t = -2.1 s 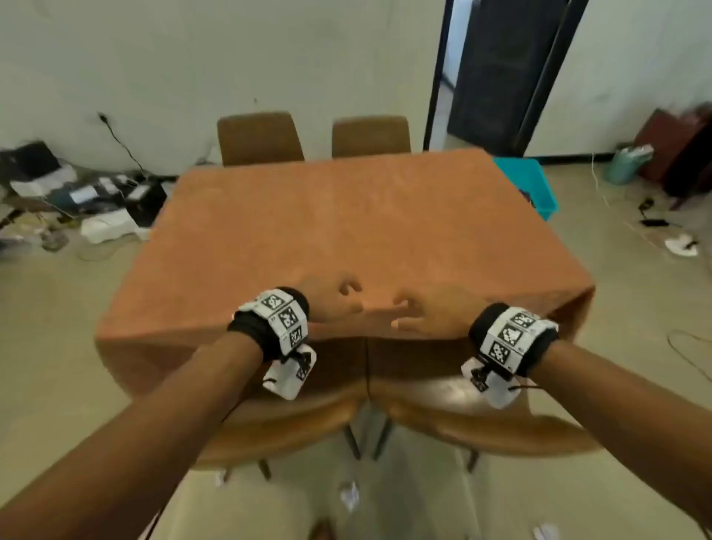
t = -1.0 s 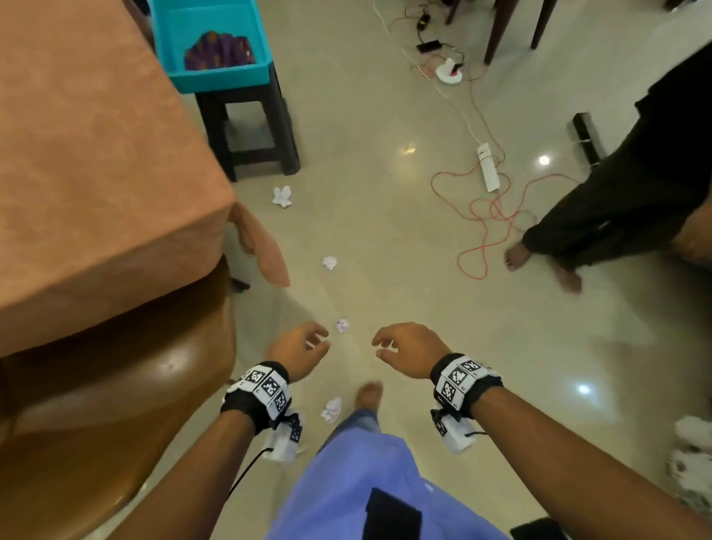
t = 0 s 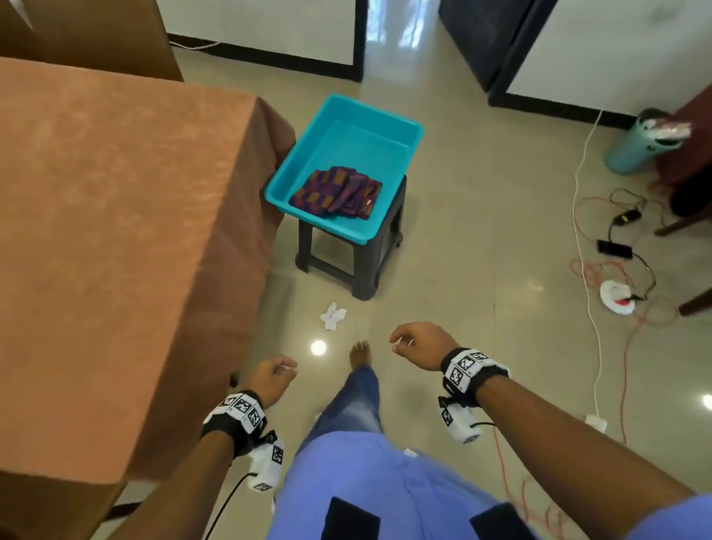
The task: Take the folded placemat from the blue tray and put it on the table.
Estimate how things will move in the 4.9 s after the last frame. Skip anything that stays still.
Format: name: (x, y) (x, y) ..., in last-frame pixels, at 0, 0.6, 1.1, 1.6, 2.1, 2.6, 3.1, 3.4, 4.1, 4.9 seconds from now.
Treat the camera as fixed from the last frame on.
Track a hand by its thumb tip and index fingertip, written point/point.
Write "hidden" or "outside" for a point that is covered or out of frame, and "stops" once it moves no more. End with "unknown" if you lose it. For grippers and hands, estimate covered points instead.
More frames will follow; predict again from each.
stack of folded checkered placemats: (336, 193) (336, 193) (330, 191) (338, 195) (326, 193) (323, 176) (338, 323) (305, 445) outside outside
left hand: (292, 375)/(296, 373) (306, 222)/(303, 229) (306, 220)/(308, 208) (303, 215)/(313, 212) (305, 213)/(312, 210) (295, 213)/(299, 211) (302, 423)/(302, 417) outside outside outside
right hand: (396, 348)/(392, 345) (357, 186)/(355, 186) (330, 182)/(341, 172) (344, 186)/(362, 168) (333, 190)/(338, 182) (338, 178)/(345, 161) (353, 318)/(344, 300) (319, 438)/(303, 419) outside outside

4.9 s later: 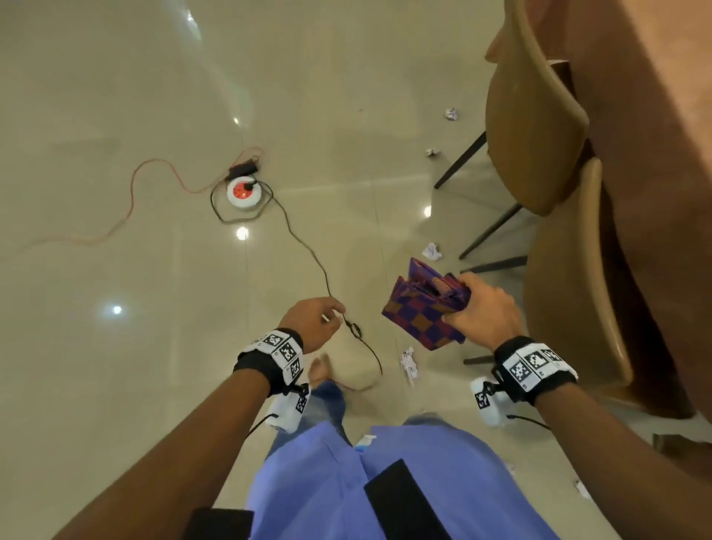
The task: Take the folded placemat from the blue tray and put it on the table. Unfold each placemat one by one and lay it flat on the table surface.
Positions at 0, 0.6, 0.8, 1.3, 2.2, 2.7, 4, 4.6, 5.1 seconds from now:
stack of folded checkered placemats: (426, 304) (460, 190) (540, 91) outside outside outside stops
left hand: (340, 319)/(345, 314) (379, 171)/(384, 173) (472, 90)/(476, 94) outside outside outside outside outside outside
right hand: (441, 316)/(451, 291) (473, 197)/(493, 180) (556, 98)/(586, 75) outside outside outside outside outside outside

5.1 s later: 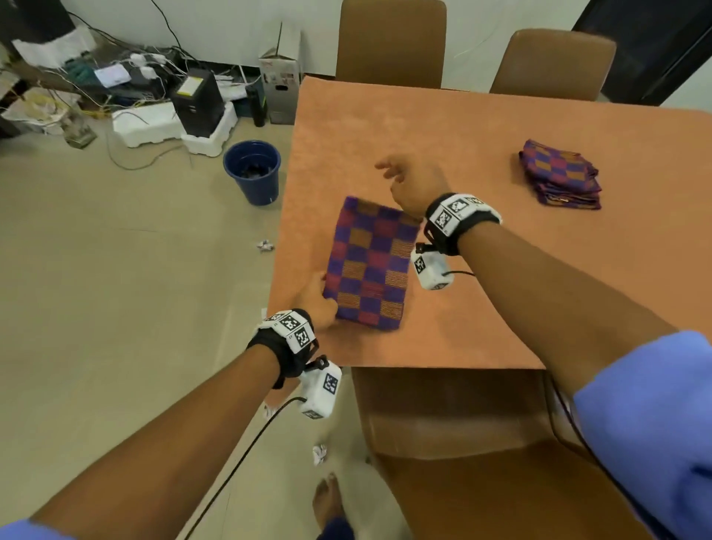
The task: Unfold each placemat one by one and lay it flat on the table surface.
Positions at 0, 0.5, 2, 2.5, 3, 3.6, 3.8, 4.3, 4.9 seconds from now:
purple checkered placemat: (372, 263) (357, 273) (382, 255) (380, 265) (386, 264) (494, 241) (493, 255) (496, 264) (460, 279)
left hand: (333, 298)/(339, 275) (342, 319)/(346, 300) (327, 221)/(326, 190) (360, 325)/(356, 293) (360, 317)/(361, 291) (384, 259)/(391, 252) (392, 276)/(396, 271) (389, 293)/(392, 288) (365, 260)/(369, 258)
right hand: (397, 189)/(377, 169) (387, 282)/(395, 287) (367, 326)/(378, 330) (423, 294)/(430, 288) (419, 268)/(430, 272) (589, 266)/(607, 271) (578, 298)/(584, 283) (473, 329)/(469, 296) (449, 279)/(453, 274)

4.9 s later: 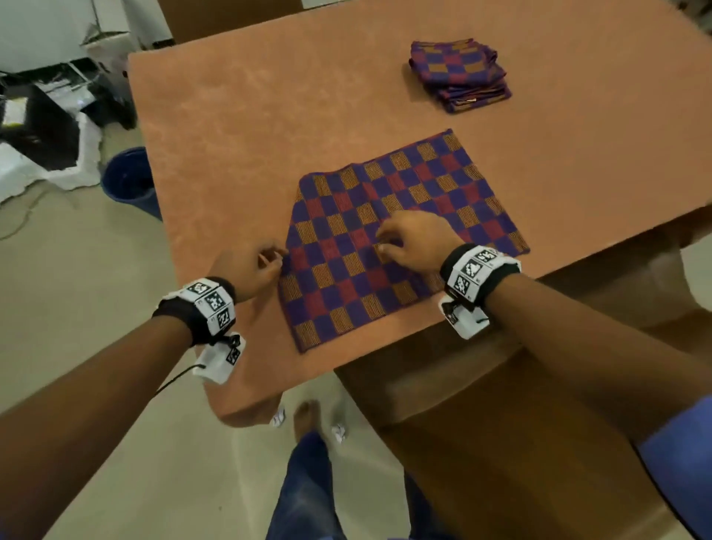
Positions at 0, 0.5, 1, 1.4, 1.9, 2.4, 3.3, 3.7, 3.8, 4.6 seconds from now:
purple checkered placemat: (389, 239) (385, 243) (370, 238) (343, 243) (346, 242) (342, 240) (333, 217) stops
purple checkered placemat: hidden hidden hidden hidden hidden hidden hidden (425, 38) (430, 45) (245, 94)
left hand: (279, 262)/(285, 257) (298, 198)/(309, 172) (272, 196)/(267, 196) (227, 200)/(225, 199) (254, 291)/(263, 252) (224, 292)/(241, 269) (197, 143)/(212, 132) (259, 131)/(281, 101) (258, 133)/(285, 103) (202, 101)/(209, 103)
right hand: (378, 245)/(381, 236) (354, 213)/(350, 185) (351, 224)/(349, 187) (351, 248)/(358, 211) (350, 262)/(362, 227) (348, 264)/(364, 228) (311, 139)/(319, 133) (390, 60)/(415, 70) (397, 66)/(422, 72) (217, 119)/(229, 115)

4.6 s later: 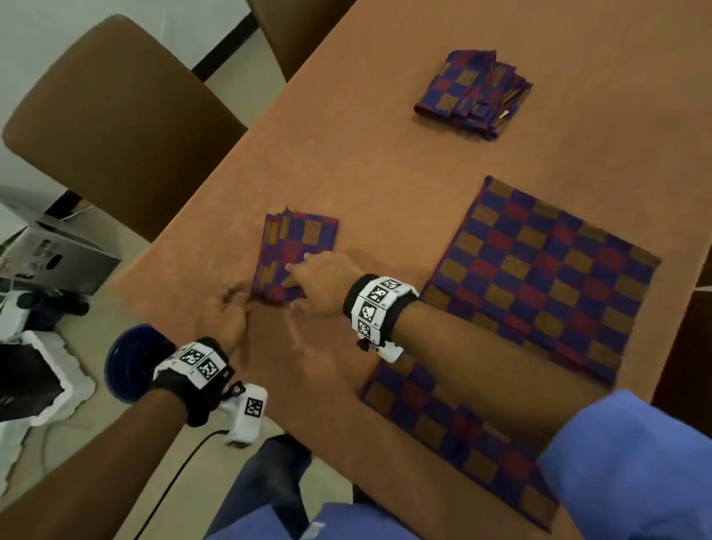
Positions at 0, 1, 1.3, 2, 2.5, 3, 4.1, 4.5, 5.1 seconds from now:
purple checkered placemat: (295, 254) (275, 225) (236, 153) (253, 265) (228, 221) (259, 255) (253, 249) (271, 282) (281, 284)
left hand: (249, 289)/(254, 285) (243, 249)/(228, 247) (168, 207)/(151, 203) (191, 293)/(179, 286) (142, 256)/(148, 242) (202, 272)/(192, 244) (241, 330)/(243, 285) (203, 303)/(217, 283) (251, 245)/(273, 230)
right hand: (290, 303)/(286, 284) (292, 234)/(285, 221) (257, 185)/(228, 170) (288, 253)/(295, 227) (273, 197)/(263, 190) (286, 253)/(298, 217) (313, 264)/(328, 272) (280, 374)/(305, 393) (319, 275)/(334, 264)

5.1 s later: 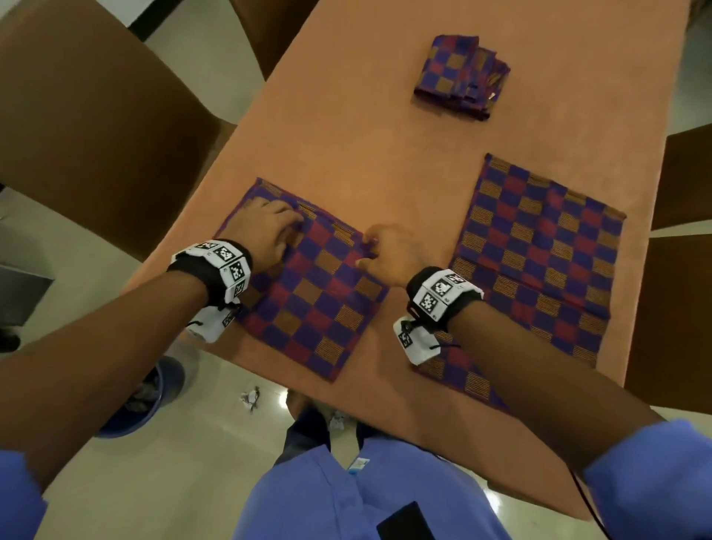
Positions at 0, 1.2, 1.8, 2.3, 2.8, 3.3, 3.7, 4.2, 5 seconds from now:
purple checkered placemat: (528, 278) (528, 278) (528, 278) (528, 278) (528, 278) (528, 278) (527, 287) (525, 300) (506, 296)
purple checkered placemat: (306, 276) (345, 181) (343, 171) (330, 195) (312, 203) (307, 193) stops
left hand: (280, 239)/(298, 222) (276, 169)/(250, 147) (242, 173)/(244, 176) (219, 231)/(223, 208) (191, 252)/(188, 227) (390, 359)/(404, 335) (411, 385)/(417, 369) (423, 414)/(420, 407) outside
right hand: (355, 262)/(365, 249) (400, 183)/(401, 178) (385, 259)/(378, 235) (350, 287)/(366, 256) (328, 305)/(350, 264) (490, 406)/(492, 363) (546, 426)/(544, 399) (566, 454)/(550, 434) outside

